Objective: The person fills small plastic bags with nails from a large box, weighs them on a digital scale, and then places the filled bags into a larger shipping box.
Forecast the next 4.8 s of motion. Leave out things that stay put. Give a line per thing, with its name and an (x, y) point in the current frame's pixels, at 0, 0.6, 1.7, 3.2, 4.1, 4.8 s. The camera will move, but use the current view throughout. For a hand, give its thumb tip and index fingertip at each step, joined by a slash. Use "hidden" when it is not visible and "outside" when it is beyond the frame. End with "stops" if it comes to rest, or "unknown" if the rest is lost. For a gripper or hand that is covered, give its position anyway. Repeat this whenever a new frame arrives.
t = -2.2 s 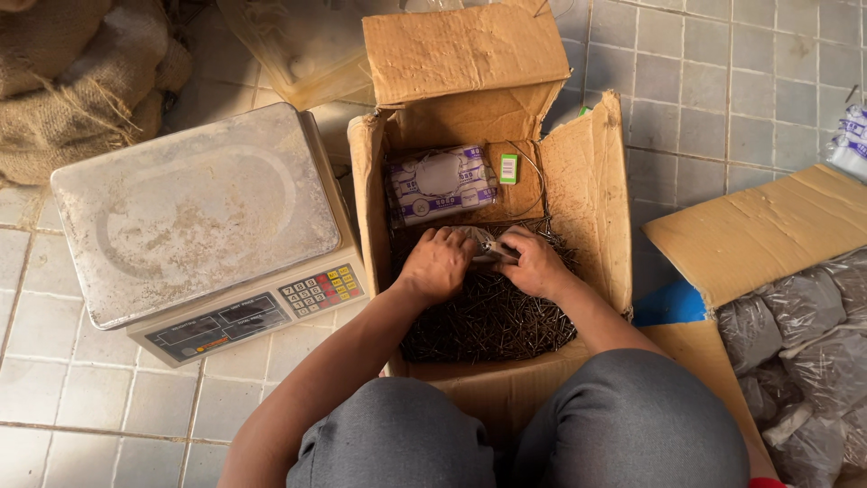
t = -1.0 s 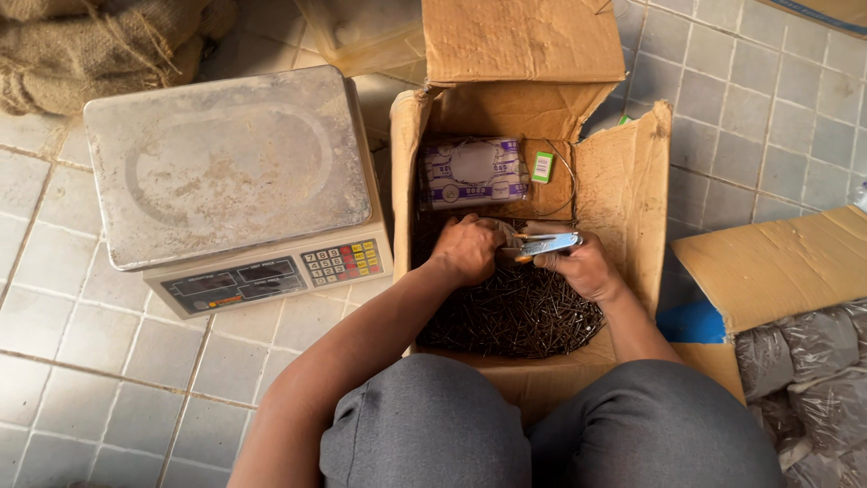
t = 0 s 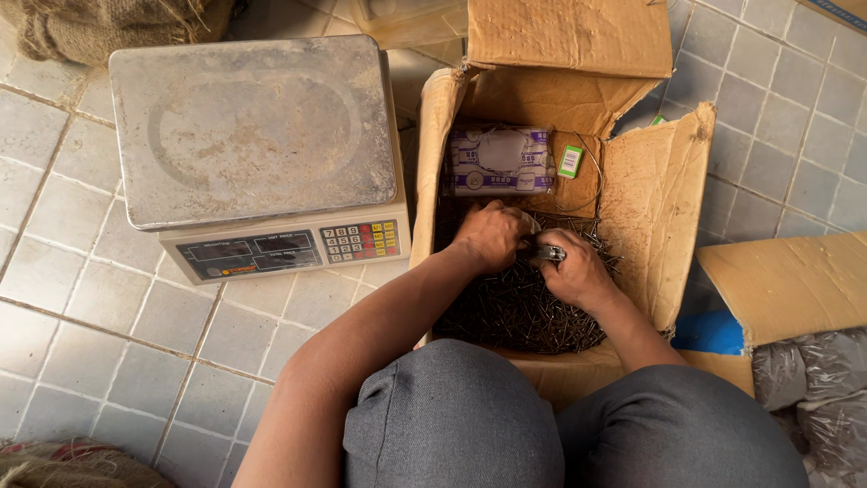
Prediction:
small clear plastic bag of nails: (523, 233) (520, 225) (520, 219) (516, 215) (508, 215) (499, 224)
small metal stapler with orange tip: (547, 252) (550, 235) (538, 231) (528, 215) (527, 214) (511, 225)
left hand: (528, 245)/(517, 239) (506, 228)/(502, 230) (500, 225)/(507, 221) (499, 221)/(496, 218) (486, 222)/(487, 221) (483, 219)/(478, 209)
right hand: (537, 258)/(536, 243) (545, 244)/(543, 234) (524, 241)/(523, 218) (521, 235)/(516, 212) (514, 235)/(512, 213) (506, 238)/(496, 219)

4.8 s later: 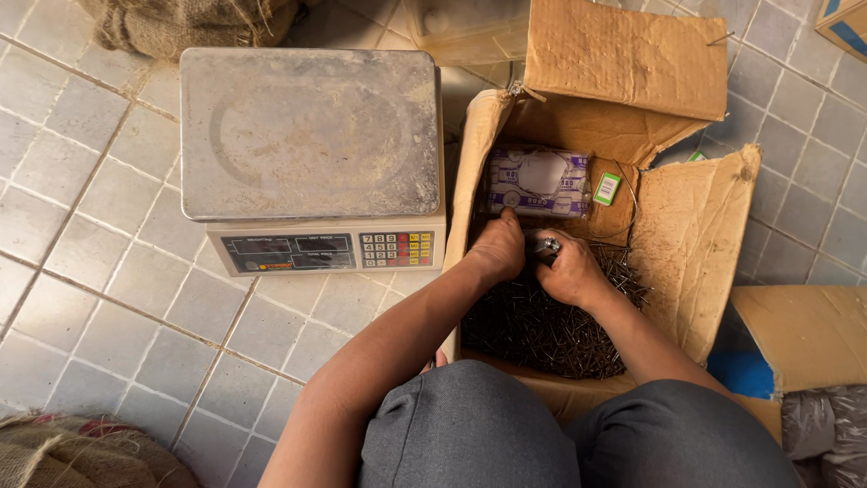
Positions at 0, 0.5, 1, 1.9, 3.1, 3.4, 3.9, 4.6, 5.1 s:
small clear plastic bag of nails: (528, 244) (529, 242) (528, 247) (579, 239) (596, 255) (599, 254) (607, 249) (599, 244) (622, 241)
small metal stapler with orange tip: (545, 248) (542, 242) (540, 248) (582, 239) (590, 239) stops
left hand: (513, 237)/(508, 227) (515, 251)/(518, 249) (514, 251)/(519, 236) (575, 270)/(566, 228) (611, 216)/(569, 215) (623, 239)/(583, 237) (630, 232)/(600, 230) (605, 227)/(593, 220) (623, 243)/(604, 228)
right hand: (539, 260)/(531, 241) (540, 257)/(533, 248) (544, 265)/(536, 245) (606, 248)/(610, 239) (605, 237)/(601, 231) (615, 237)/(596, 224) (604, 244)/(596, 230) (616, 230)/(604, 231) (628, 248)/(628, 243)

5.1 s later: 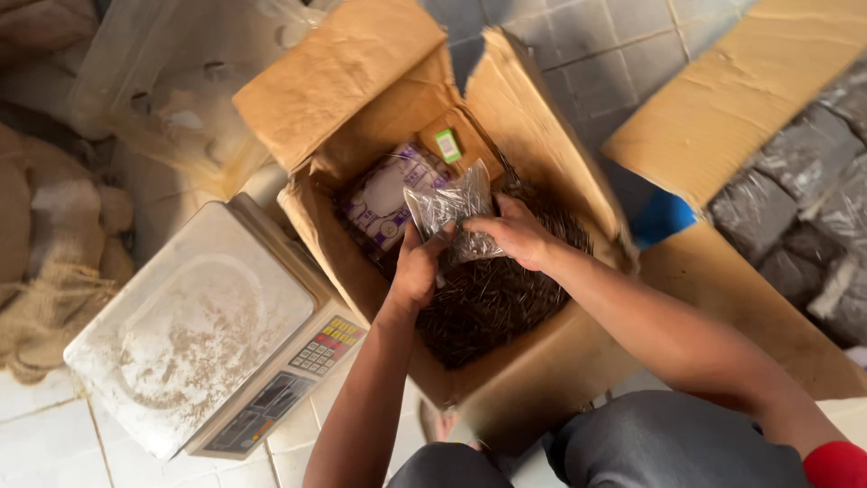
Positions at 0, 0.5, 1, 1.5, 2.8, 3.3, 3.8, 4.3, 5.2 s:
small clear plastic bag of nails: (455, 217) (585, 183) (799, 207) (845, 263) (832, 289) (854, 288) (829, 291) (827, 284) (827, 284)
left hand: (454, 220)/(441, 212) (611, 199)/(576, 188) (844, 219)/(769, 201) outside/(816, 237) outside outside outside outside outside/(863, 192)
right hand: (455, 226)/(464, 210) (586, 210)/(596, 186) (845, 236)/(824, 222) outside (857, 331)/outside (860, 324)/outside outside outside outside

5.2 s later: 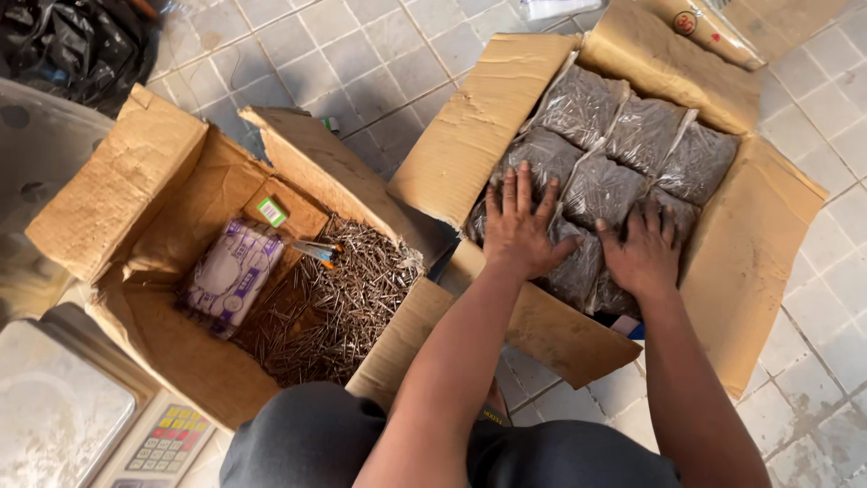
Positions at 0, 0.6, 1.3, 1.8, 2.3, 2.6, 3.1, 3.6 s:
worn cardboard box of loose nails: (271, 278) (271, 278) (271, 278) (271, 278) (271, 278) (271, 278) (261, 284) (283, 293)
left hand: (583, 242)/(554, 182) (483, 169)/(476, 151) (531, 276)/(532, 216) (434, 230)/(418, 170) (268, 328)/(247, 285) (319, 442)/(302, 433) outside/(314, 477) (240, 294)/(240, 289)
right hand: (598, 223)/(632, 209) (587, 212)/(619, 200) (529, 222)/(570, 205) (427, 172)/(448, 158) (272, 264)/(297, 236) (351, 268)/(371, 220) (377, 237)/(384, 222) (299, 263)/(302, 243)

